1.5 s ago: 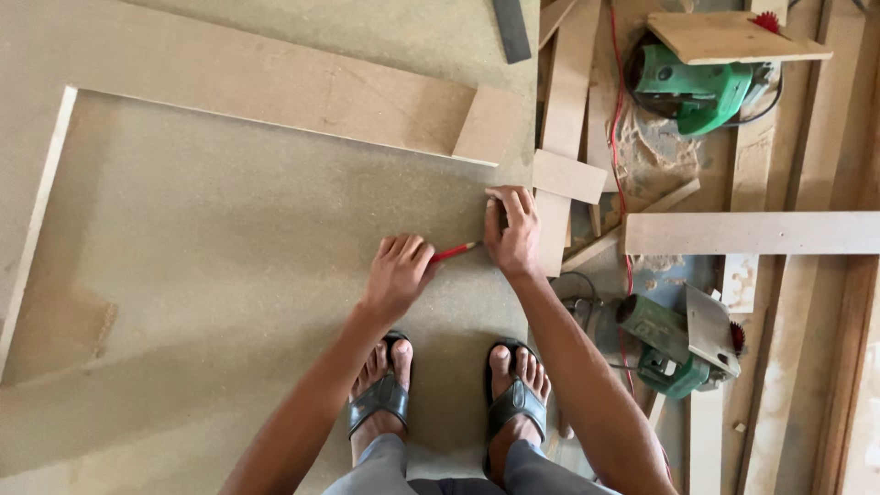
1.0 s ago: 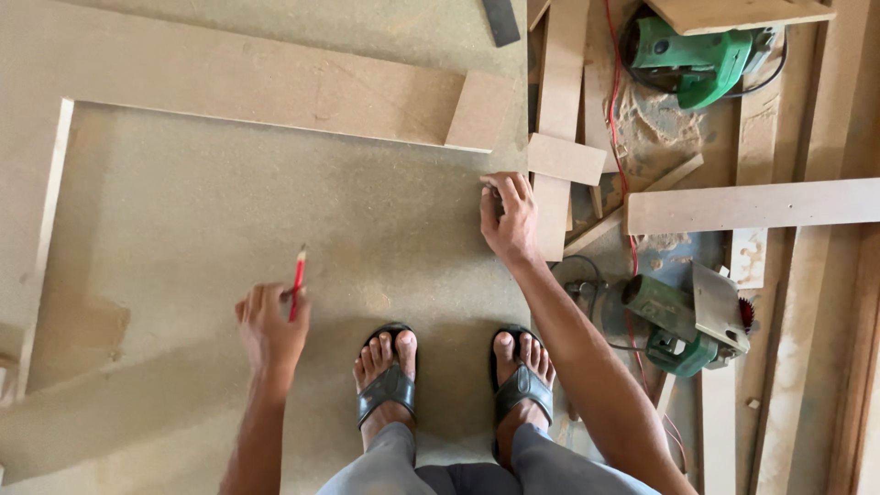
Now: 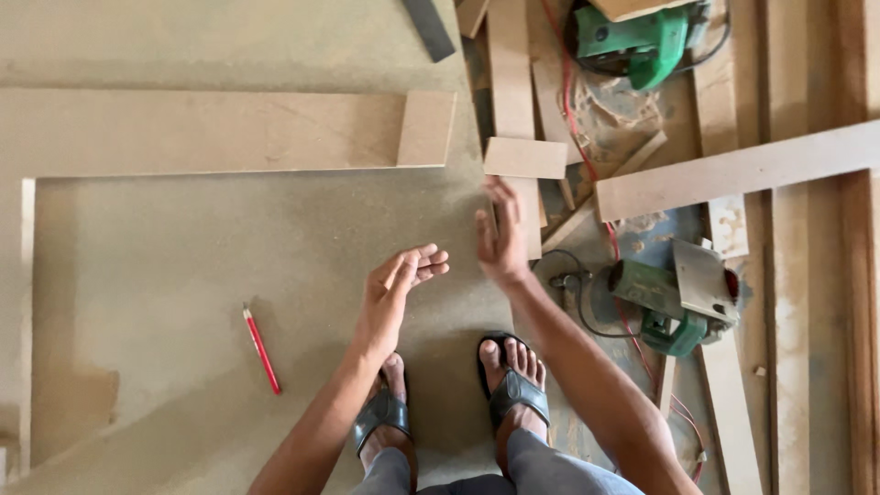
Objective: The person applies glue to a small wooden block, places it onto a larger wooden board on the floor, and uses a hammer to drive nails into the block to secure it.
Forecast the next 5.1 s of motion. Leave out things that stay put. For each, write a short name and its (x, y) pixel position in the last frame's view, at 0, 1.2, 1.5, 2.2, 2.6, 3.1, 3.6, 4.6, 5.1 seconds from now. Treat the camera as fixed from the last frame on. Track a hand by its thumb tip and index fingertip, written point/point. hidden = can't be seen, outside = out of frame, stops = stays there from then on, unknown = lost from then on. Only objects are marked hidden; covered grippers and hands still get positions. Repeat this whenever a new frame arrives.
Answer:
small rectangular wooden block: (426, 129) (83, 473) (61, 453) (61, 437) (61, 437) (61, 437) (100, 394) (122, 416) (122, 416)
ball-peen hammer: (569, 302) (569, 302) (569, 302) (569, 302) (569, 302) (559, 320) (531, 200) (64, 268) (64, 268)
left hand: (411, 258)/(431, 247) outside outside (192, 494)/outside (162, 479)/(127, 474) (146, 448)/(102, 437) (153, 386)/(73, 402) outside outside
right hand: (482, 210)/(486, 184) (219, 360)/(144, 328) (164, 362)/(92, 328) (201, 284)/(167, 243) (533, 238)/(534, 250) (523, 293)/(537, 289) (480, 219)/(495, 193) outside outside

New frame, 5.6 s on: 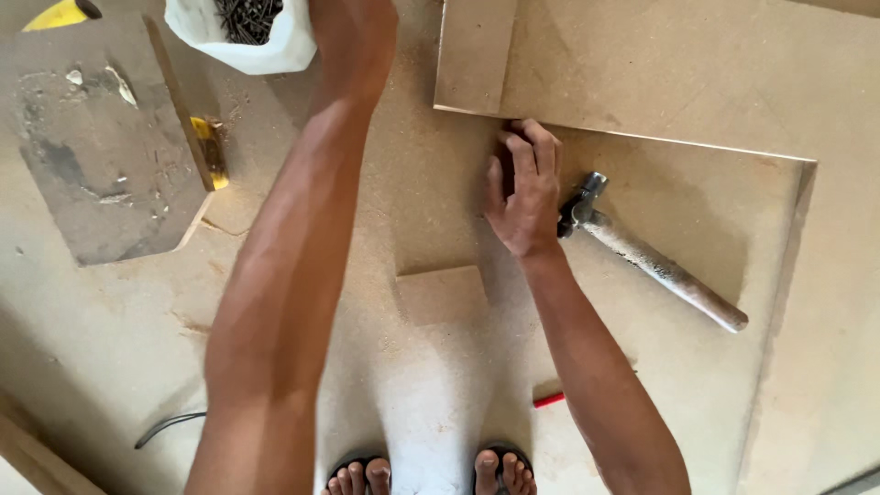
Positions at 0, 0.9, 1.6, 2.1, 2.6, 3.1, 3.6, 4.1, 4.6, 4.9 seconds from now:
small rectangular wooden block: (441, 296) (441, 296) (441, 296) (441, 296) (446, 293) (446, 279) (468, 286) stops
ball-peen hammer: (649, 257) (639, 250) (564, 351) (523, 362) (651, 413) (621, 395) (650, 426) (610, 373) (600, 355) (588, 353)
small metal nail: hidden (453, 302) (457, 299) (458, 296) (469, 294) (469, 294) (469, 294) (471, 291) (474, 287) (469, 281)
left hand: outside (452, 300)/(449, 292) (453, 299)/(450, 294) (455, 298)/(450, 293) (445, 330)/(447, 312) (427, 332)/(439, 304) (427, 367)/(441, 344) (479, 374)/(486, 353) (469, 278)/(465, 276) (465, 271)/(462, 268)
right hand: (496, 161)/(504, 136) (637, 280)/(674, 260) (561, 407)/(567, 395) (538, 426)/(556, 406) (587, 459)/(603, 448) (583, 462)/(602, 457) (622, 431)/(624, 436) (586, 396)/(590, 392) (577, 396)/(580, 395) (570, 399)/(576, 398)

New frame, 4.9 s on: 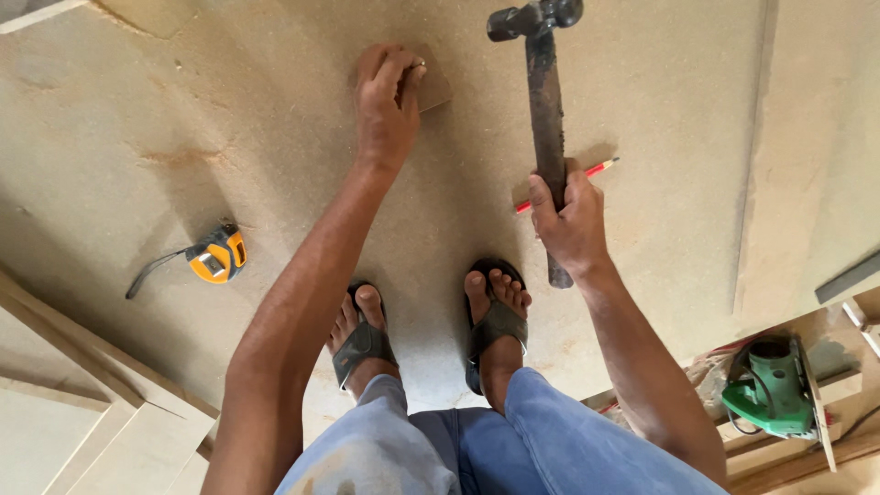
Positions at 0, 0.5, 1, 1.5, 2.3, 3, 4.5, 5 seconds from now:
small rectangular wooden block: (424, 85) (424, 85) (424, 85) (424, 85) (412, 57) (412, 32) (408, 20) (408, 20)
ball-peen hammer: (547, 124) (521, 127) (492, 123) (483, 128) (524, 62) (504, 32) outside outside
small metal nail: (421, 65) (424, 64) (425, 67) (424, 72) (438, 11) stops
left hand: (419, 65)/(414, 60) (421, 67)/(413, 60) (424, 76)/(416, 69) (421, 81)/(415, 67) (404, 130)/(411, 89) (405, 116)/(409, 64) unknown
right hand: (532, 177)/(539, 182) (518, 182)/(526, 177) (507, 188)/(526, 165) (499, 183)/(518, 168) (526, 139)/(544, 126) (502, 89)/(518, 82) outside outside

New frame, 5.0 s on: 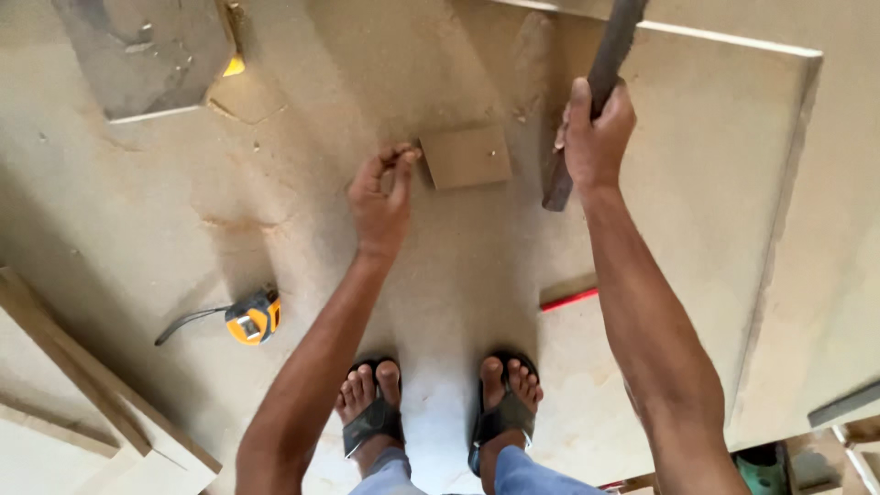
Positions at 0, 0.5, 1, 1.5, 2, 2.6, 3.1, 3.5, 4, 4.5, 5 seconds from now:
ball-peen hammer: (606, 69) (568, 213) (513, 225) (498, 225) (496, 218) (466, 229) (489, 229) (660, 223) (567, 216) (565, 210) (548, 209)
small metal nail: (415, 148) (440, 162) (446, 163) (444, 159) (445, 156) hidden hidden hidden hidden (427, 176) (435, 158)
left hand: (409, 152)/(404, 146) (439, 166)/(435, 162) (445, 168)/(441, 164) (444, 169)/(441, 164) (442, 170)/(439, 163) (459, 181)/(396, 124) (462, 181)/(393, 127) (470, 177)/(387, 126) (447, 245)/(455, 226) (427, 191)/(427, 174) (435, 164)/(433, 159)
right hand: (577, 84)/(579, 96) (546, 260)/(559, 257) (519, 274)/(537, 257) (510, 272)/(530, 252) (506, 268)/(525, 251) (491, 271)/(509, 255) (502, 273)/(516, 255) (567, 280)/(586, 272) (535, 262)/(543, 261) (535, 259)/(544, 257) (525, 258)/(537, 258)

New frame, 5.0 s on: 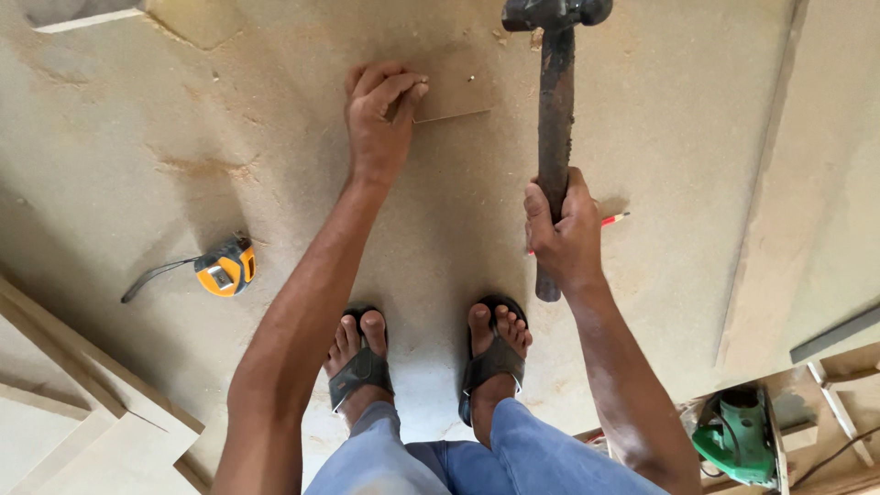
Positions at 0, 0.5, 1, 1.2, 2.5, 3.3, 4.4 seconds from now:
ball-peen hammer: (554, 127) (510, 134) (512, 147) (485, 147) (501, 112) (550, 88) (550, 88)
yellow tub of white glue: hidden hidden hidden hidden hidden outside (245, 18)
stained board with cut corners: (83, 11) (83, 11) (83, 11) (83, 11) (83, 11) outside outside
left hand: (426, 88)/(424, 81) (428, 90)/(423, 81) (428, 92)/(423, 83) (427, 93)/(421, 82) (459, 91)/(380, 33) outside (290, 108)/(219, 73)
right hand: (527, 187)/(538, 188) (514, 199)/(532, 182) (507, 209)/(528, 188) (497, 197)/(515, 178) (512, 170)/(532, 153) (452, 78)/(468, 15) outside

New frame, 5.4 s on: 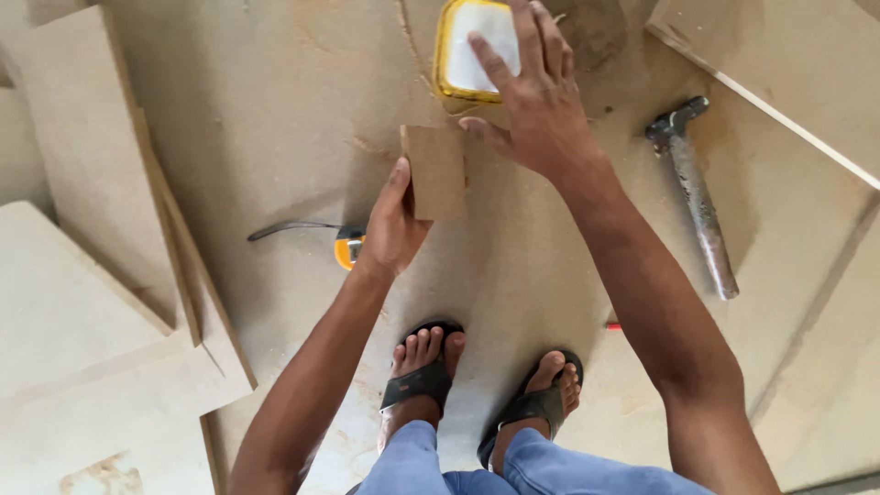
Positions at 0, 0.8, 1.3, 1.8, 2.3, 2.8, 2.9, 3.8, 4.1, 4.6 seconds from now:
small rectangular wooden block: (435, 173) (445, 167) (485, 165) (498, 160) (476, 136) (489, 156) (494, 159) (466, 138) (464, 139) (490, 158)
left hand: (402, 163)/(441, 151) (409, 152)/(454, 140) (457, 159)/(496, 144) (464, 154)/(505, 139) (440, 134)/(477, 116) (450, 147)/(489, 129) (455, 151)/(495, 133) (427, 135)/(465, 109) (423, 136)/(464, 112) (457, 154)/(492, 133)
right hand: (469, 118)/(485, 39) (518, 152)/(518, 91) (486, 197)/(483, 140) (492, 193)/(489, 137) (490, 216)/(480, 163) (515, 185)/(515, 127) (515, 180)/(519, 122) (507, 211)/(505, 156) (517, 217)/(514, 164) (483, 189)/(497, 119)

